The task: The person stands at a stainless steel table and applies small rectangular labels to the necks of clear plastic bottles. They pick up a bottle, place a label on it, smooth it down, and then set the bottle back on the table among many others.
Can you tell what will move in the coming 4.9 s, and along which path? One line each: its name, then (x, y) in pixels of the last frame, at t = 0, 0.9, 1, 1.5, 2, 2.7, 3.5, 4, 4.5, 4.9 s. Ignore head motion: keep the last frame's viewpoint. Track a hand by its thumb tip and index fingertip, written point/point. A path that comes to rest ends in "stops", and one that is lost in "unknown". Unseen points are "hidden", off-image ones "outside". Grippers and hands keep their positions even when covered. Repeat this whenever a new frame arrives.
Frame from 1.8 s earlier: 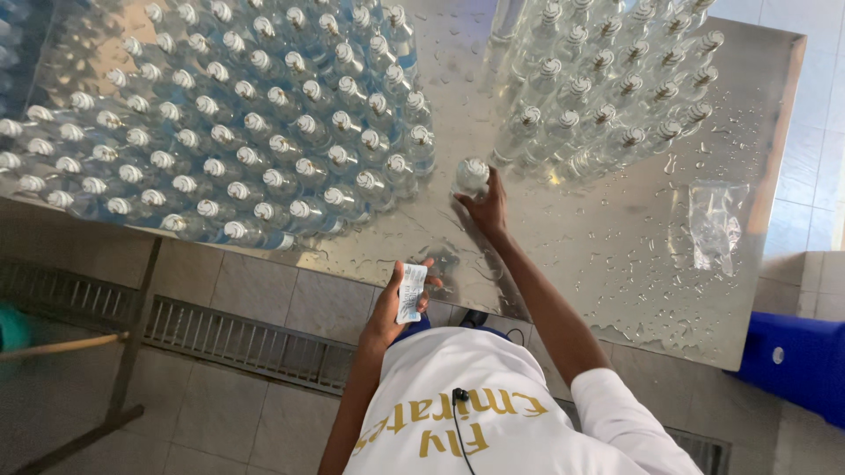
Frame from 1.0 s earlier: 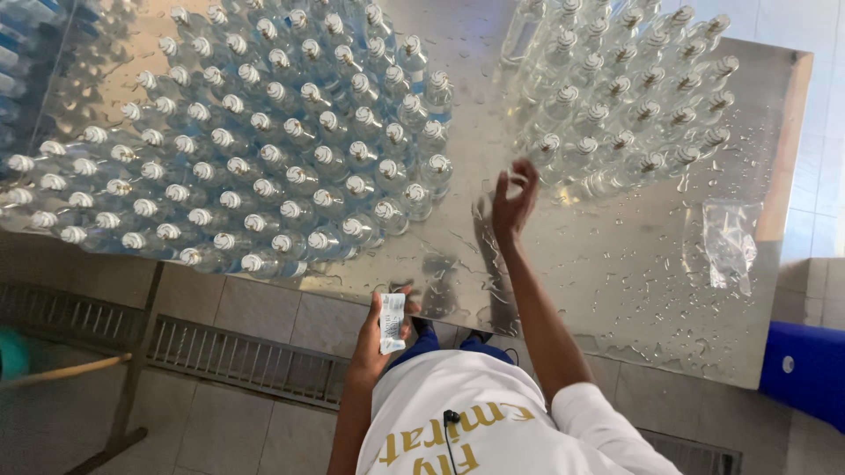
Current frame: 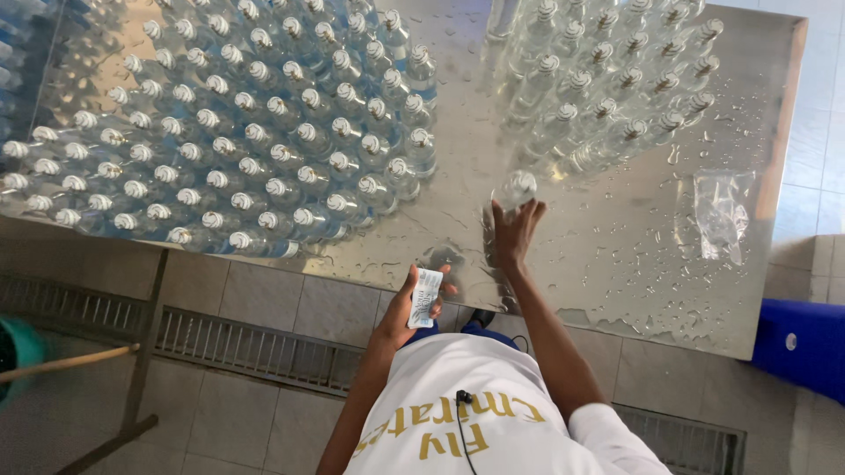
stack of blue and white labels: (424, 298) (494, 298) (493, 300) (472, 286) (462, 283) (457, 284) (445, 287) (442, 285) (437, 283) (412, 289)
clear plastic bottle: (516, 191) (523, 220) (523, 220) (523, 220) (523, 220) (524, 220) (516, 220) (517, 220) (516, 221) (488, 161)
blue and white label sleeve: hidden (502, 289) (502, 290) (497, 262) (530, 218) (527, 219) (514, 220) (513, 221) (511, 222) (487, 167)
left hand: (411, 267)/(448, 268) (506, 262)/(521, 292) (505, 261)/(523, 291) (467, 247)/(500, 269) (451, 251)/(486, 259) (445, 251)/(479, 258) (431, 257)/(466, 260) (428, 256)/(462, 258) (423, 255)/(458, 257) (399, 261)/(433, 261)
right hand: (493, 200)/(523, 193) (512, 288)/(517, 273) (515, 285)/(518, 274) (523, 260)/(521, 254) (550, 212)/(549, 208) (520, 235)/(530, 201) (505, 240)/(522, 218) (506, 241)/(519, 219) (502, 242)/(525, 200) (469, 177)/(500, 143)

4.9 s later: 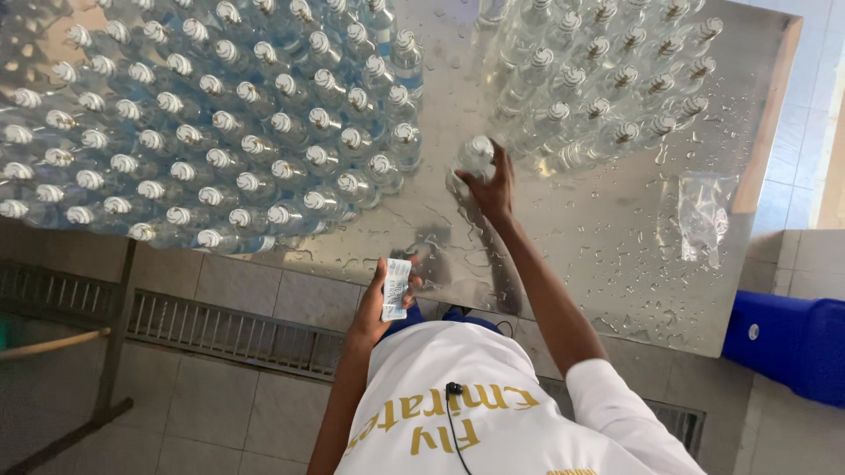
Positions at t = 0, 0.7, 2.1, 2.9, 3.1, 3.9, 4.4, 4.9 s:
stack of blue and white labels: (395, 289) (397, 294) (458, 302) (447, 285) (444, 284) (434, 288) (427, 290) (424, 293)
clear plastic bottle: (475, 158) (433, 96) stops
clear plastic bottle: (605, 144) (605, 144) (605, 144) (605, 144) (605, 144) (502, 217) (499, 216) (492, 215)
blue and white label sleeve: (474, 164) (432, 112) stops
blue and white label sleeve: hidden hidden (466, 291) (510, 219) (509, 221) (504, 219) (500, 220) (490, 218)
left hand: (381, 261)/(416, 260) (383, 265)/(419, 264) (463, 267)/(488, 287) (438, 251)/(473, 257) (434, 252)/(468, 256) (423, 255)/(458, 257) (416, 258)/(451, 260) (412, 262)/(446, 262)
right hand: (456, 173)/(489, 138) (564, 164)/(617, 161) (474, 289)/(479, 276) (524, 210)/(526, 206) (532, 213)/(532, 210) (497, 233)/(513, 200) (486, 235)/(505, 196) (476, 237)/(494, 203)

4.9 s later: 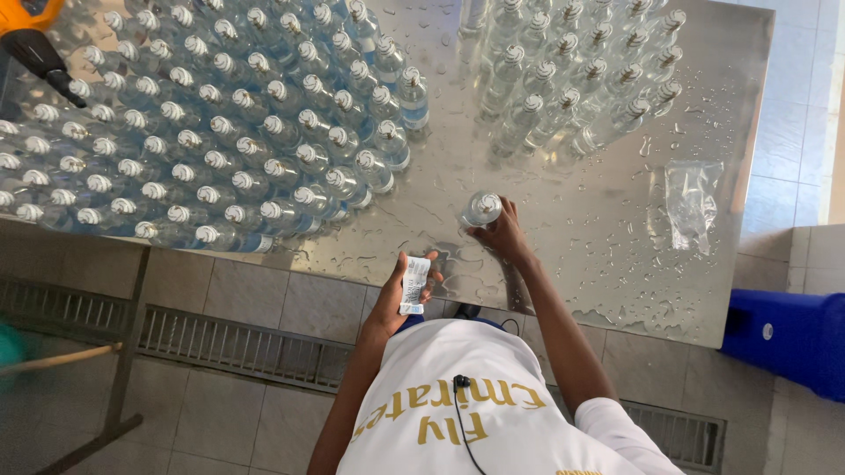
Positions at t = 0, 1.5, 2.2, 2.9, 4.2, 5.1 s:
stack of blue and white labels: (415, 285) (386, 287) (438, 279) (441, 292) (431, 278) (422, 283)
clear plastic bottle: (482, 210) (425, 130) stops
clear plastic bottle: (520, 121) (520, 121) (484, 223) stops
blue and white label sleeve: (479, 212) (425, 143) stops
blue and white label sleeve: hidden hidden hidden (451, 280) (479, 217) (477, 222)
left hand: (401, 253)/(437, 255) (370, 258)/(406, 257) (431, 244)/(462, 252) (444, 256)/(467, 280) (424, 247)/(456, 252) (414, 253)/(446, 256)
right hand: (466, 231)/(483, 199) (492, 133)/(531, 130) (472, 244)/(511, 226) (457, 273)/(459, 257) (488, 237)/(502, 206) (473, 239)/(486, 206)

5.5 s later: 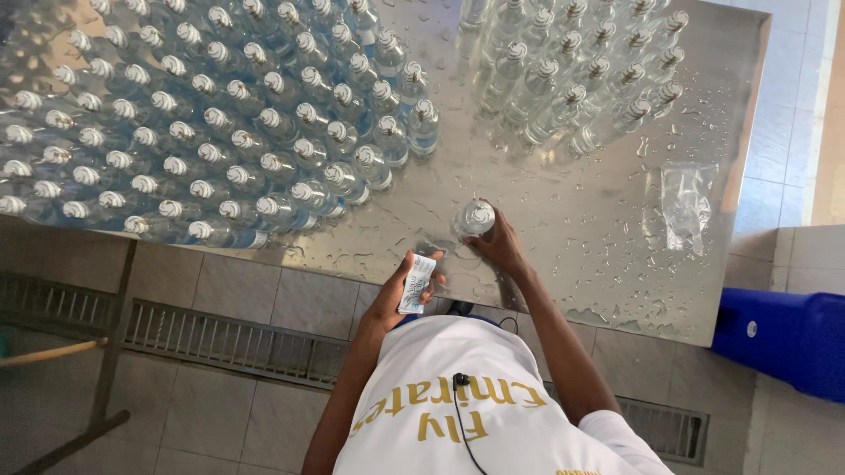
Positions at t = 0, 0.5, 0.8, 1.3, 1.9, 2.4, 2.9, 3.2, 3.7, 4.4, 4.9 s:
stack of blue and white labels: (417, 284) (410, 282) (392, 282) (392, 281) (414, 283) (449, 281) (454, 287) (446, 288) (439, 275) (435, 275) (427, 276)
clear plastic bottle: (475, 219) (473, 219) (460, 208) (404, 170) stops
clear plastic bottle: (556, 116) (556, 116) (556, 116) (556, 116) (534, 153) (504, 209) stops
blue and white label sleeve: (473, 220) (469, 221) (458, 211) (406, 178) stops
blue and white label sleeve: hidden hidden hidden hidden hidden hidden (463, 277) (458, 274) (493, 211) (511, 206) (504, 211)
left hand: (408, 253)/(440, 256) (400, 252)/(431, 254) (381, 252)/(415, 253) (382, 250)/(417, 251) (405, 252)/(437, 254) (449, 249)/(473, 255) (462, 257)/(486, 278) (453, 247)/(480, 272) (435, 242)/(466, 250) (430, 244)/(459, 249) (420, 246)/(452, 250)
right hand: (463, 240)/(482, 200) (454, 240)/(484, 198) (452, 225)/(478, 188) (433, 186)/(468, 148) (502, 162)/(550, 153) (481, 260)/(493, 245) (473, 274)/(480, 255) (474, 267)/(473, 257) (516, 209)/(516, 203) (510, 225)/(535, 182) (496, 229)/(518, 196)

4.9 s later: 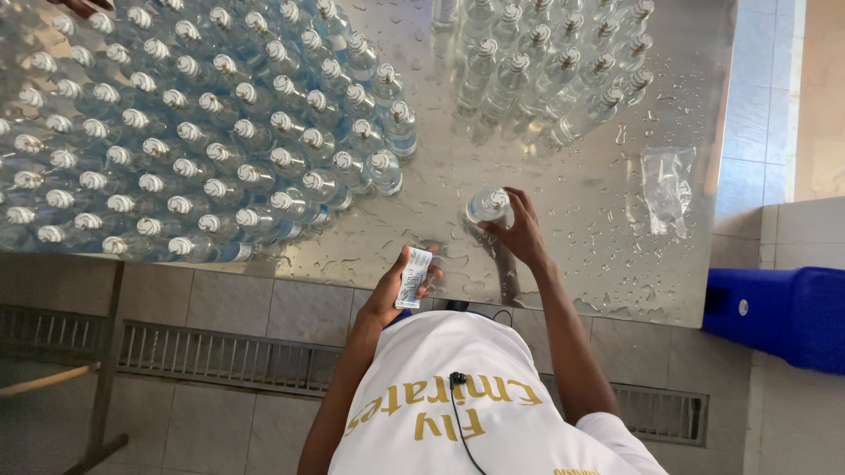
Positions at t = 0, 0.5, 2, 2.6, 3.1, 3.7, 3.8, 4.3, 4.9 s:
stack of blue and white labels: (413, 277) (409, 280) (392, 282) (392, 290) (404, 288) (426, 282) (432, 283) (427, 284) (422, 270)
clear plastic bottle: (488, 206) (487, 206) (407, 152) stops
clear plastic bottle: (589, 116) (589, 116) (589, 116) (589, 116) (544, 143) (475, 201) stops
blue and white label sleeve: (486, 207) (482, 208) (407, 161) stops
blue and white label sleeve: hidden hidden hidden hidden hidden hidden (439, 274) (437, 270) (472, 203)
left hand: (404, 247)/(437, 249) (397, 250)/(430, 251) (381, 253)/(414, 250) (378, 261)/(409, 258) (393, 257)/(424, 256) (422, 250)/(452, 255) (430, 252)/(457, 271) (430, 246)/(459, 264) (412, 240)/(446, 243)
right hand: (479, 226)/(498, 191) (471, 224)/(501, 177) (402, 174)/(423, 135) (497, 142)/(539, 127) (517, 154)/(563, 144) (455, 256)/(470, 238) (446, 272)/(451, 249) (455, 258)/(453, 248) (488, 189)/(486, 184)

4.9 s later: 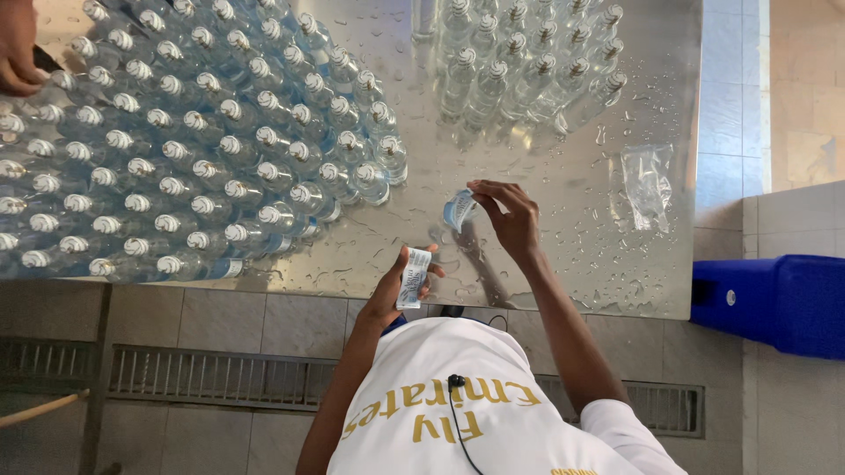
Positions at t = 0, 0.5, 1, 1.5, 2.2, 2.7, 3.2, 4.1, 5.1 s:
stack of blue and white labels: (413, 277) (408, 283) (400, 284) (396, 287) (391, 288) (368, 299) (358, 308) (385, 293) (418, 294)
clear plastic bottle: (461, 210) (461, 210) (463, 204) (463, 207) (462, 208) (387, 222) (346, 211) stops
clear plastic bottle: (488, 90) (488, 90) (488, 90) (488, 90) (488, 90) (488, 90) (488, 90) (473, 159) (463, 206)
blue and white label sleeve: (458, 208) (462, 204) (463, 204) (461, 208) (458, 210) (390, 226) (353, 216) stops
left hand: (401, 247)/(436, 249) (395, 253)/(430, 253) (388, 256)/(421, 254) (382, 257)/(416, 256) (377, 258)/(411, 257) (349, 274)/(385, 266) (337, 282)/(373, 273) (372, 265)/(405, 262) (416, 265)/(438, 287)
right hand: (473, 194)/(471, 189) (469, 218)/(484, 170) (470, 225)/(485, 179) (454, 225)/(470, 179) (450, 228)/(472, 180) (378, 244)/(388, 204) (345, 230)/(364, 196) (453, 175)/(485, 155) (433, 280)/(439, 265)

